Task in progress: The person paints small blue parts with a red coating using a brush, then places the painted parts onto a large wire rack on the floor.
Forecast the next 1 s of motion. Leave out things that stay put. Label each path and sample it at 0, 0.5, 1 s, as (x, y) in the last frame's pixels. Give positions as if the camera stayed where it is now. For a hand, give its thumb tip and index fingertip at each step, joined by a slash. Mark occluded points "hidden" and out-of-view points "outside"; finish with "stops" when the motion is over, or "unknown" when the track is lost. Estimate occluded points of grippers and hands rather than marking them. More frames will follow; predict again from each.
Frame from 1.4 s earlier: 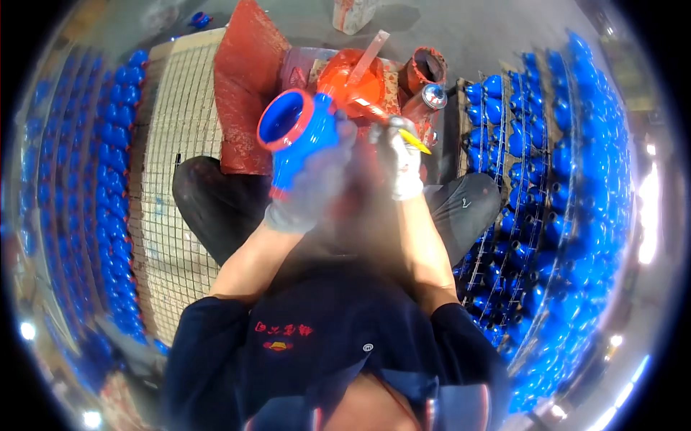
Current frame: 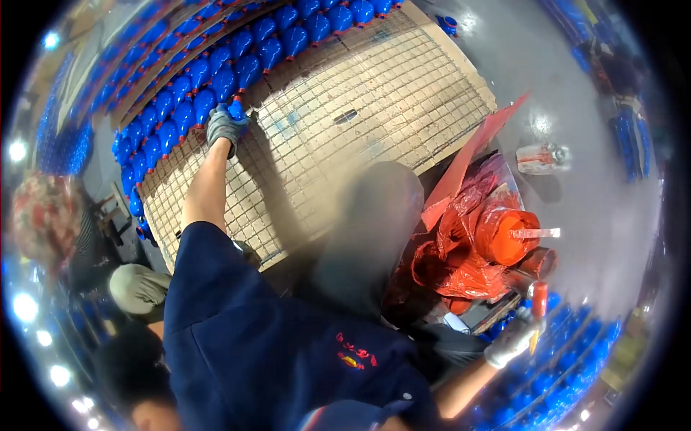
yellow-handled paintbrush: (537, 316) (535, 331) (592, 358)
left hand: (246, 114)/(225, 105) (255, 102)/(242, 86) (496, 203)/(513, 159)
right hand: (537, 328)/(536, 316) (531, 320)/(537, 316) (581, 359)/(587, 353)

